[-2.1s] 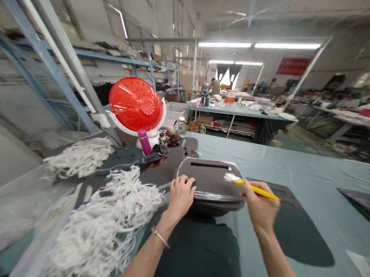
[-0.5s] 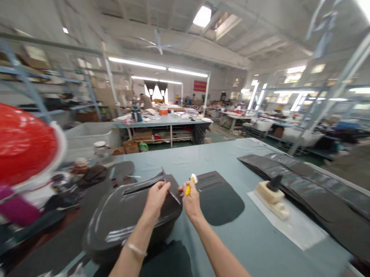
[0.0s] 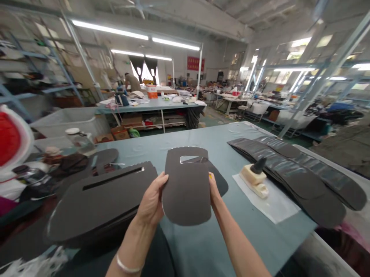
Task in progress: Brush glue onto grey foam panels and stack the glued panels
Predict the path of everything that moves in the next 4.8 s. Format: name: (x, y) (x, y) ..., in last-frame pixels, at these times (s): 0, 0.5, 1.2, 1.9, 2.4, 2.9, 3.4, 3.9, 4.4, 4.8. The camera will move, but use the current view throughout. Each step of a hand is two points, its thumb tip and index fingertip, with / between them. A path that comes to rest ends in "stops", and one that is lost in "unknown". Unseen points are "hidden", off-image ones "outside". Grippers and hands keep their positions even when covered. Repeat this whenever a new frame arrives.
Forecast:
yellow glue brush: (210, 175) (232, 173) (227, 168) (227, 169) (226, 169) (229, 169) (184, 220) (202, 197) (228, 173) (229, 172)
grey slotted foam panel: (186, 186) (208, 189) (208, 183) (208, 184) (208, 183) (205, 177) stops
dark green fabric piece: (98, 258) (98, 258) (98, 258) (98, 258) (98, 258) (98, 258) outside (179, 240) (213, 193) (215, 191)
left hand: (170, 176)/(175, 170) (190, 190)/(187, 197) (187, 190)/(186, 190) (187, 190)/(185, 192) (187, 190)/(185, 189) (182, 205)/(177, 202) (174, 249)/(171, 242) (161, 243)/(155, 246) (197, 200)/(189, 193) (196, 197)/(194, 193)
right hand: (206, 173)/(206, 174) (226, 177)/(227, 177) (221, 173)/(222, 172) (222, 172)/(223, 171) (221, 173)/(222, 172) (223, 175)/(224, 173) (179, 238)/(181, 232) (198, 206)/(200, 207) (228, 181)/(225, 178) (223, 176)/(224, 175)

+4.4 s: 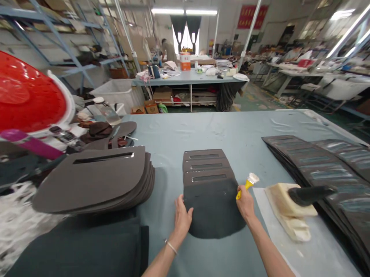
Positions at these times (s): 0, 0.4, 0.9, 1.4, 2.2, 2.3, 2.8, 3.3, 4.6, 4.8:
yellow glue brush: (247, 186) (248, 186) (111, 158) (43, 145) (125, 184) (102, 203) (59, 232) (66, 170) (116, 179) (164, 181)
grey slotted foam panel: (95, 177) (95, 177) (95, 177) (95, 177) (95, 177) (95, 177) (95, 177) (95, 177) (76, 185) (132, 186)
dark green fabric piece: (214, 208) (214, 209) outside stops
left hand: (190, 208)/(184, 196) (188, 206)/(187, 199) (63, 206)/(62, 193) (53, 213)/(45, 197) (56, 213)/(53, 197) (40, 216)/(47, 199) outside/(21, 193) (21, 204)/(33, 190) (92, 172)/(103, 173) (50, 210)/(96, 192)
right hand: (242, 196)/(238, 191) (236, 189)/(239, 187) (92, 161)/(112, 155) (32, 148)/(42, 149) (115, 177)/(128, 181) (92, 197)/(108, 200) (48, 230)/(67, 224) (54, 167)/(70, 166) (103, 179)/(115, 174) (153, 179)/(162, 177)

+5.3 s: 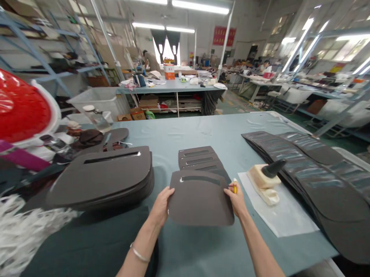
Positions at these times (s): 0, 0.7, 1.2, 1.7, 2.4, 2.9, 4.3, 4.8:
yellow glue brush: (235, 187) (237, 172) (235, 172) (235, 172) (235, 172) (234, 172) (188, 209) (239, 192)
grey slotted foam panel: (200, 198) (212, 192) (212, 192) (211, 192) (212, 192) (212, 192) (213, 185) (213, 185)
dark green fabric piece: (92, 245) (92, 245) (92, 245) (92, 245) (92, 245) (92, 245) (138, 255) (214, 210)
left hand: (175, 189)/(175, 188) (189, 192)/(185, 191) (186, 193)/(182, 192) (187, 193)/(183, 192) (187, 193)/(184, 191) (187, 193)/(184, 191) (112, 254)/(79, 262) (194, 212)/(187, 203)
right hand: (226, 189)/(230, 186) (231, 177)/(232, 175) (229, 176)/(231, 175) (230, 177)/(231, 176) (230, 177)/(230, 175) (230, 177)/(230, 176) (181, 222)/(183, 217) (236, 199)/(233, 195)

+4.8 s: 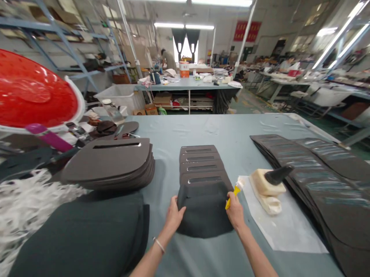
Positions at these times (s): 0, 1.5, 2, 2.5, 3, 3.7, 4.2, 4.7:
yellow glue brush: (234, 195) (299, 224) (221, 195) (143, 165) (64, 136) (123, 163) (89, 179) (84, 147)
dark green fabric piece: (205, 209) (205, 197) stops
right hand: (231, 202)/(227, 197) (301, 223)/(295, 219) unknown

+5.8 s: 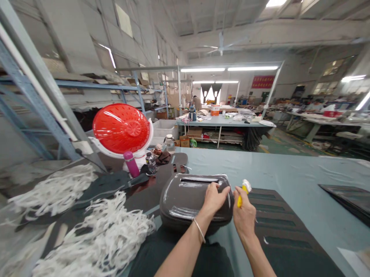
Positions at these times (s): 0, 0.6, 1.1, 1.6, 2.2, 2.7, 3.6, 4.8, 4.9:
yellow glue brush: (243, 194) (263, 204) (360, 276) outside outside outside outside outside outside
grey slotted foam panel: (195, 197) (240, 208) (294, 267) outside outside outside outside outside outside
left hand: (229, 189)/(221, 188) (265, 209)/(261, 206) (294, 256)/(304, 256) outside outside outside outside outside outside
right hand: (237, 194)/(236, 189) (257, 202)/(254, 201) (350, 267)/(341, 265) outside outside outside outside outside outside

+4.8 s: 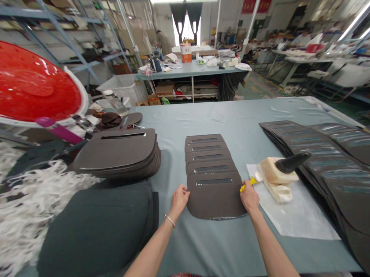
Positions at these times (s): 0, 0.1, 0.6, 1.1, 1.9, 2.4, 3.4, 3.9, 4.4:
yellow glue brush: (251, 182) (250, 182) (249, 181) (249, 180) (163, 205) (219, 204) (125, 170) (51, 143) (80, 126)
dark green fabric piece: (99, 225) (99, 225) (99, 225) (99, 225) (115, 234) (182, 224) (195, 199) hidden hidden
left hand: (188, 193)/(187, 191) (188, 192)/(187, 191) (188, 193)/(186, 191) (188, 192)/(188, 193) (122, 216)/(117, 209) (161, 212)/(158, 206) (163, 191)/(160, 180) (95, 169)/(88, 159) (94, 167)/(89, 158)
right hand: (245, 189)/(243, 185) (245, 190)/(243, 185) (244, 189)/(242, 184) (244, 188)/(243, 184) (153, 217)/(158, 211) (206, 213)/(206, 208) unknown

